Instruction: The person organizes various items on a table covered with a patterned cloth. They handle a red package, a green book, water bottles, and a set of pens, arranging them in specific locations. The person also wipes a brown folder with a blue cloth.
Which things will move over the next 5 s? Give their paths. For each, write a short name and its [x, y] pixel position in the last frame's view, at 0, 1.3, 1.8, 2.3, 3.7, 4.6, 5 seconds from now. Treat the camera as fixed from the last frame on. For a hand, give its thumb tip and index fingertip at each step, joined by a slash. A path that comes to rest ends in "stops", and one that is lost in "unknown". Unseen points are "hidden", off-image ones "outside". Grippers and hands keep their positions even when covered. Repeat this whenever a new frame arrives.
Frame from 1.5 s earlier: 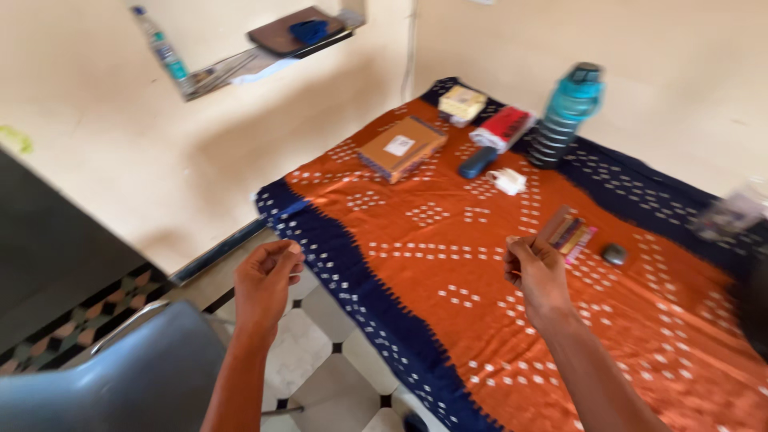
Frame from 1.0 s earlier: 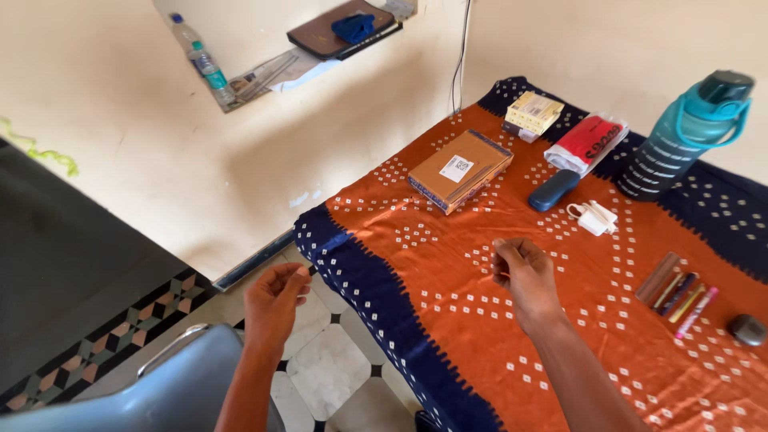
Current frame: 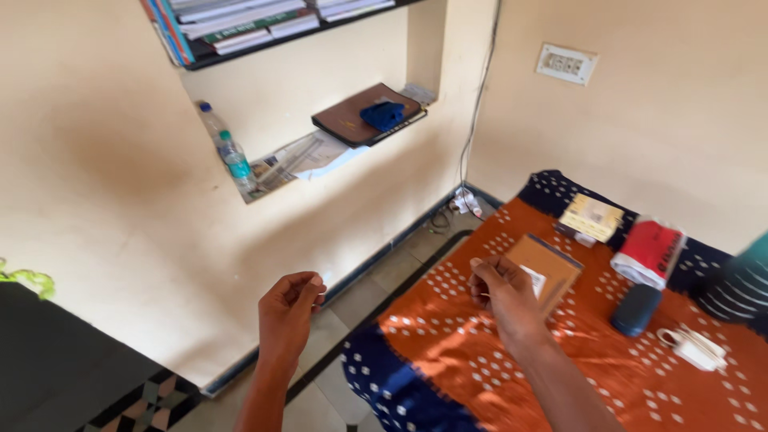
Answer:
clear plastic bottle with blue cap: [216, 130] [216, 130] [216, 130] [216, 130] hidden [362, 121] [442, 154]
left hand: [316, 280]/[320, 279] [275, 169]/[279, 171] [265, 144]/[270, 147] [275, 126]/[280, 129] [229, 103]/[222, 106] [371, 101]/[380, 87] [441, 115]/[461, 104]
right hand: [476, 262]/[478, 277] [375, 166]/[375, 176] [355, 157]/[352, 165] [358, 142]/[355, 149] [325, 158]/[325, 166] [376, 165]/[393, 167] [430, 167]/[458, 176]

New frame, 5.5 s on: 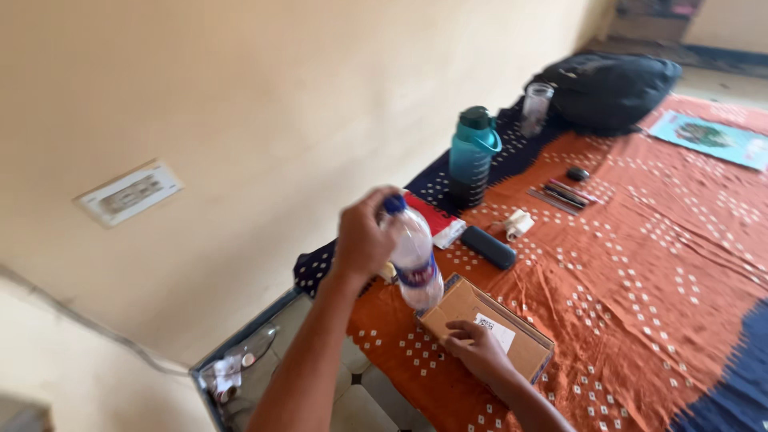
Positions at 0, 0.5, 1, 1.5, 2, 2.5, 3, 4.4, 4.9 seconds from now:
clear plastic bottle with blue cap: [413, 254] [426, 160] [454, 161] [466, 169] [472, 171] [470, 176] [468, 175] hidden hidden
left hand: [403, 221]/[400, 194] [427, 144]/[426, 128] [461, 152]/[465, 136] [473, 158]/[477, 145] [476, 163]/[484, 142] [471, 168]/[475, 142] [441, 167]/[440, 154] outside outside
right hand: [445, 341]/[448, 329] [471, 310]/[478, 311] [477, 304]/[482, 307] [486, 291]/[490, 296] [491, 267]/[495, 270] [538, 233]/[538, 238] [527, 237]/[526, 243] [191, 344]/[194, 348] outside

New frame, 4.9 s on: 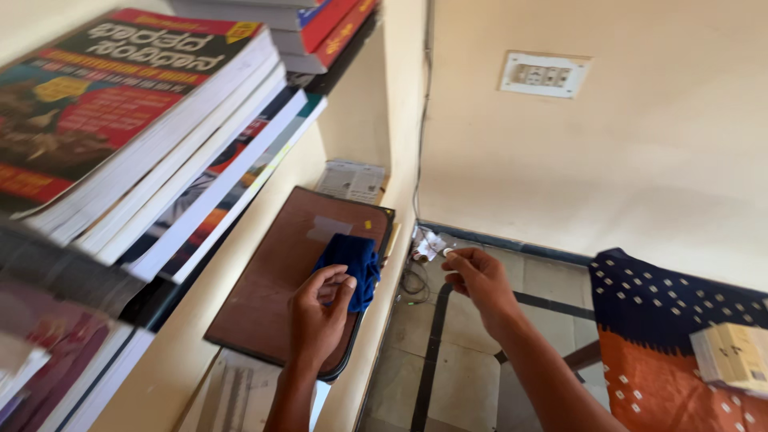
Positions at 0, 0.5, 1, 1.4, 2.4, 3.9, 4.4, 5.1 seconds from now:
small clear bottle with green cap: hidden hidden outside outside outside outside outside [469, 425]
left hand: [351, 281]/[346, 270] [353, 301]/[347, 317] [312, 363]/[303, 392] [287, 380]/[274, 397] outside outside outside [494, 407]/[471, 380]
right hand: [452, 256]/[446, 259] [437, 266]/[435, 280] [405, 294]/[404, 307] [400, 313]/[398, 325] [303, 373]/[308, 383] [299, 387]/[304, 390] outside/[289, 411] [449, 423]/[460, 375]

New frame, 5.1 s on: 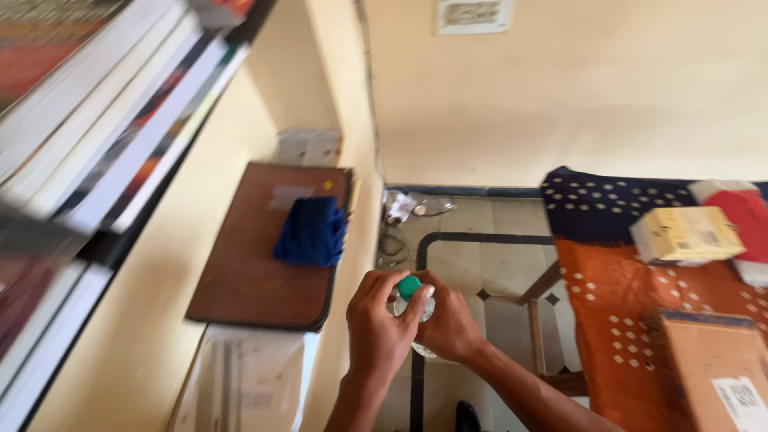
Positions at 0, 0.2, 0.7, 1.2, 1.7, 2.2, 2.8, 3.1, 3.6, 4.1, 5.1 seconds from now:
small clear bottle with green cap: [415, 312] [456, 308] [503, 262] [536, 279] [532, 339] [533, 328] [529, 377] [561, 363] [681, 265] outside outside
left hand: [429, 288]/[408, 272] [475, 289]/[465, 264] [541, 253]/[495, 258] [570, 260]/[529, 250] [575, 325]/[550, 295] [572, 311]/[530, 291] [594, 363]/[545, 324] [619, 369]/[593, 329] [762, 232]/[732, 215] outside outside
right hand: [402, 319]/[406, 280] [440, 315]/[447, 276] [495, 273]/[511, 245] [511, 278]/[539, 259] [516, 327]/[542, 302] [507, 323]/[541, 304] [522, 367]/[537, 328] [552, 353]/[582, 322] [678, 335]/[702, 322] outside outside

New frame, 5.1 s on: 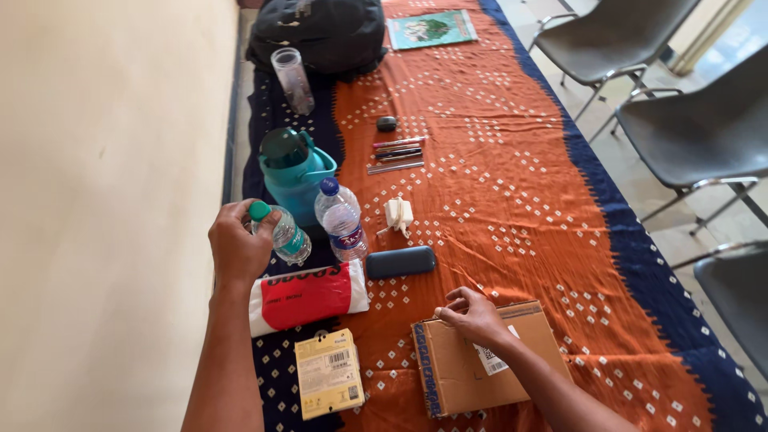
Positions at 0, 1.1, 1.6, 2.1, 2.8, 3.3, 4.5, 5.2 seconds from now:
small clear bottle with green cap: [281, 234] [299, 242] [307, 241] stops
flat brown cardboard box with white label: [486, 359] [486, 359] [486, 359] [486, 359] [493, 356] [493, 361] [488, 357] [503, 360]
left hand: [277, 214]/[261, 205] [301, 232]/[281, 203] [279, 257]/[258, 239] [399, 306]/[390, 289] [466, 385]/[436, 343] [464, 403]/[427, 384] [447, 392]/[426, 387] outside
right hand: [438, 311]/[449, 298] [440, 312]/[448, 305] [442, 316]/[451, 311] [528, 324]/[538, 322] [574, 376]/[581, 370] [579, 393]/[579, 385] [572, 389]/[572, 384] outside

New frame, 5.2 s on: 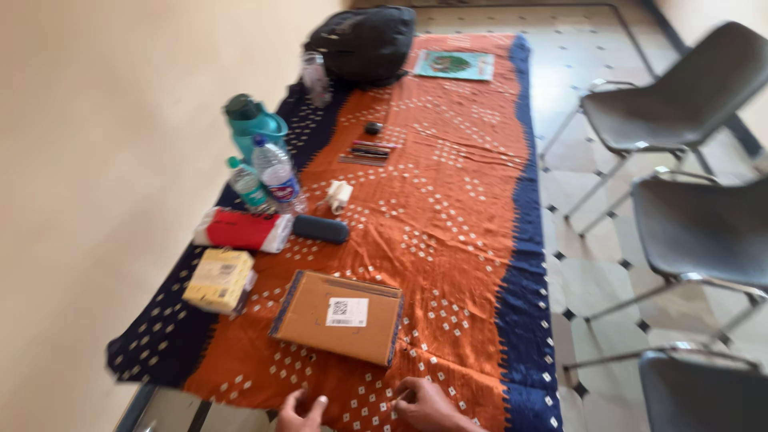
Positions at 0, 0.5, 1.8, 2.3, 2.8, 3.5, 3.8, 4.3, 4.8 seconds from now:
left hand: [324, 394]/[306, 386] outside [462, 342]/[449, 346] [445, 369]/[438, 377] [461, 375]/[453, 379] [513, 419]/[491, 431] outside outside outside
right hand: [395, 400]/[398, 393] [461, 416]/[464, 414] [538, 256]/[532, 244] [514, 257]/[514, 252] [513, 272]/[511, 266] [547, 295]/[532, 283] [554, 296]/[544, 283] [553, 312]/[537, 292] [552, 309]/[535, 291]

